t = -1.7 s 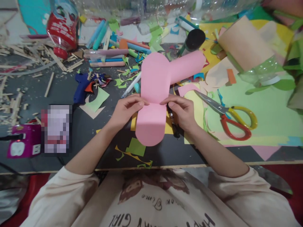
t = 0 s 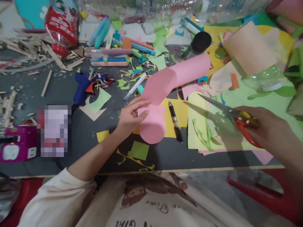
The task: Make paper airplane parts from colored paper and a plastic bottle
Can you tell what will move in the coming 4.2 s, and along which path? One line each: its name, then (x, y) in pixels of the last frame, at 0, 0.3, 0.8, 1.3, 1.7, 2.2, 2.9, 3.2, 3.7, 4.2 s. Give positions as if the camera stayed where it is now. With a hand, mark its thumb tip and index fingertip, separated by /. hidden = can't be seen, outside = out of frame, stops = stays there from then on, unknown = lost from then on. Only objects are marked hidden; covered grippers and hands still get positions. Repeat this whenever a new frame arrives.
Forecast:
pink rounded paper cutout: (153, 107) (152, 104) (154, 103) (156, 103) (157, 104) (156, 105) (158, 107) (159, 109) stops
red and yellow scissors: (234, 115) (223, 121) (205, 118) (199, 118) (198, 117) (199, 117) (196, 118) (192, 120) (193, 121) (190, 122)
left hand: (148, 111)/(151, 104) (150, 113)/(151, 100) (154, 119)/(154, 100) (156, 122)/(155, 102) (155, 123)/(156, 103) (154, 123)/(156, 103) (156, 125)/(158, 104) (156, 127)/(161, 106) (157, 127)/(161, 106) (158, 127)/(161, 107)
right hand: (236, 123)/(230, 112) (216, 130)/(217, 119) (202, 129)/(200, 118) (196, 130)/(191, 115) (195, 129)/(190, 116) (196, 129)/(194, 120) (192, 129)/(191, 120) (188, 132)/(186, 121) (189, 132)/(187, 122) (187, 133)/(185, 122)

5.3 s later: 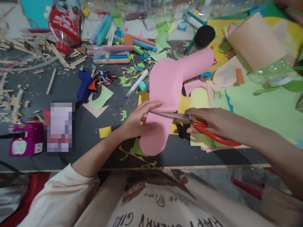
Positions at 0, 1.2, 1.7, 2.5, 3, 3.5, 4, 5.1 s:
pink rounded paper cutout: (162, 107) (127, 125) (127, 117) (105, 119) (115, 124) stops
red and yellow scissors: (189, 119) (232, 114) (243, 114) stops
black pen: (180, 125) (180, 125) (180, 125) (180, 125) (167, 124) (156, 117) (208, 94) (208, 94)
pale yellow paper sheet: (199, 107) (199, 107) (199, 107) (199, 107) (199, 107) (199, 107) (199, 107) (198, 116)
golden yellow paper piece: (174, 124) (174, 124) (174, 124) (174, 124) (167, 115) (153, 112) (167, 100) (167, 100)
pink paper scrap: hidden (156, 113) (160, 107) (130, 107) (131, 114) stops
left hand: (158, 124)/(164, 105) (126, 113)/(127, 107) (154, 127)/(161, 116) (136, 123)/(138, 107) (155, 142)/(163, 128) (156, 142)/(157, 125) (192, 122)/(196, 116) (186, 122)/(191, 127)
right hand: (184, 129)/(183, 120) (227, 124)/(228, 112) (186, 123)/(188, 103) (188, 118)/(183, 114) (188, 131)/(187, 111) (198, 135)/(195, 132) (219, 128)/(218, 122) (208, 121)/(206, 103)

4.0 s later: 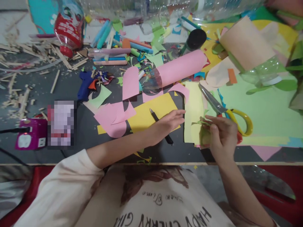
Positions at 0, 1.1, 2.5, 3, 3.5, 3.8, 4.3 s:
pink rounded paper cutout: (112, 121) (112, 121) (112, 121) (112, 121) (112, 121) (112, 121) (131, 104)
pale yellow paper sheet: (194, 113) (191, 114) (134, 131) (174, 137) stops
left hand: (184, 120)/(189, 114) (178, 119)/(183, 124) (91, 132)/(94, 129) (123, 130)/(127, 127) (147, 123)/(155, 117) (154, 132)/(160, 118) (156, 133)/(158, 120)
right hand: (211, 126)/(211, 120) (201, 119)/(200, 102) (214, 126)/(210, 112) unknown

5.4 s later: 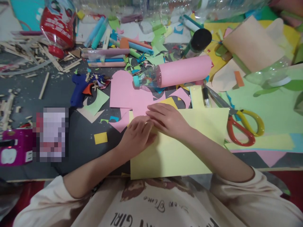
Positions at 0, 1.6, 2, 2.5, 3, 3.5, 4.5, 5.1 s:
black pen: (206, 98) (206, 98) (206, 98) (207, 93) (270, 57) (187, 112) stops
left hand: (155, 133)/(153, 124) (154, 132)/(150, 113) (153, 132)/(151, 113) (152, 131)/(153, 114) stops
right hand: (150, 120)/(145, 115) (155, 116)/(144, 110) (160, 111)/(152, 109) (198, 93)/(203, 88) (226, 78)/(215, 67) (161, 106)/(160, 106) (162, 111)/(165, 114) (162, 111)/(164, 115)

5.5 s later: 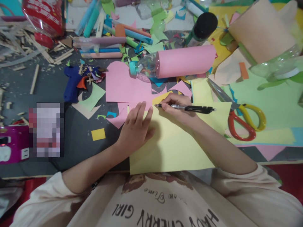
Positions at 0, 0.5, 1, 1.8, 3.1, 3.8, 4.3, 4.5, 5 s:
pink rounded paper cutout: (140, 95) (140, 94) (140, 95) (140, 97) (158, 101) (149, 99) stops
pink arch-shaped paper piece: (117, 82) (117, 82) (117, 82) (116, 80) (128, 95) hidden hidden hidden hidden
black pen: (185, 107) (177, 107) (156, 82) stops
pale yellow paper sheet: (178, 137) (178, 137) (178, 137) (177, 139) (208, 144) (194, 116) (196, 91) (195, 91) (180, 116)
left hand: (152, 128)/(153, 109) (152, 128)/(153, 109) (152, 128)/(153, 109) (143, 112)/(141, 96) (147, 119)/(145, 102) (155, 118)/(148, 128) unknown
right hand: (161, 105)/(164, 109) (160, 99)/(162, 92) (164, 94)/(166, 79) (162, 102)/(165, 108) (202, 111)/(200, 116) (166, 99)/(156, 104) (151, 123)/(149, 88) (152, 125)/(155, 91) (174, 131)/(167, 120)

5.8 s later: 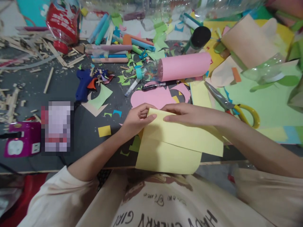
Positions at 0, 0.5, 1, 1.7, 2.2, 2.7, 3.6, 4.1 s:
pale yellow paper sheet: (177, 139) (174, 138) (174, 138) (172, 139) (171, 138) (171, 139) (167, 141) (160, 135)
left hand: (161, 117)/(156, 112) (155, 112)/(151, 112) (156, 111)/(153, 115) (154, 111)/(149, 118) (154, 112)/(147, 119) (154, 112)/(147, 119) (147, 108)/(141, 119) (138, 99)/(131, 111)
right hand: (161, 119)/(160, 120) (160, 113)/(162, 117) (158, 110)/(161, 114) (152, 104)/(158, 109) (152, 103)/(155, 105) (153, 102)/(156, 105) (158, 114)/(163, 118) (186, 115)/(192, 118)

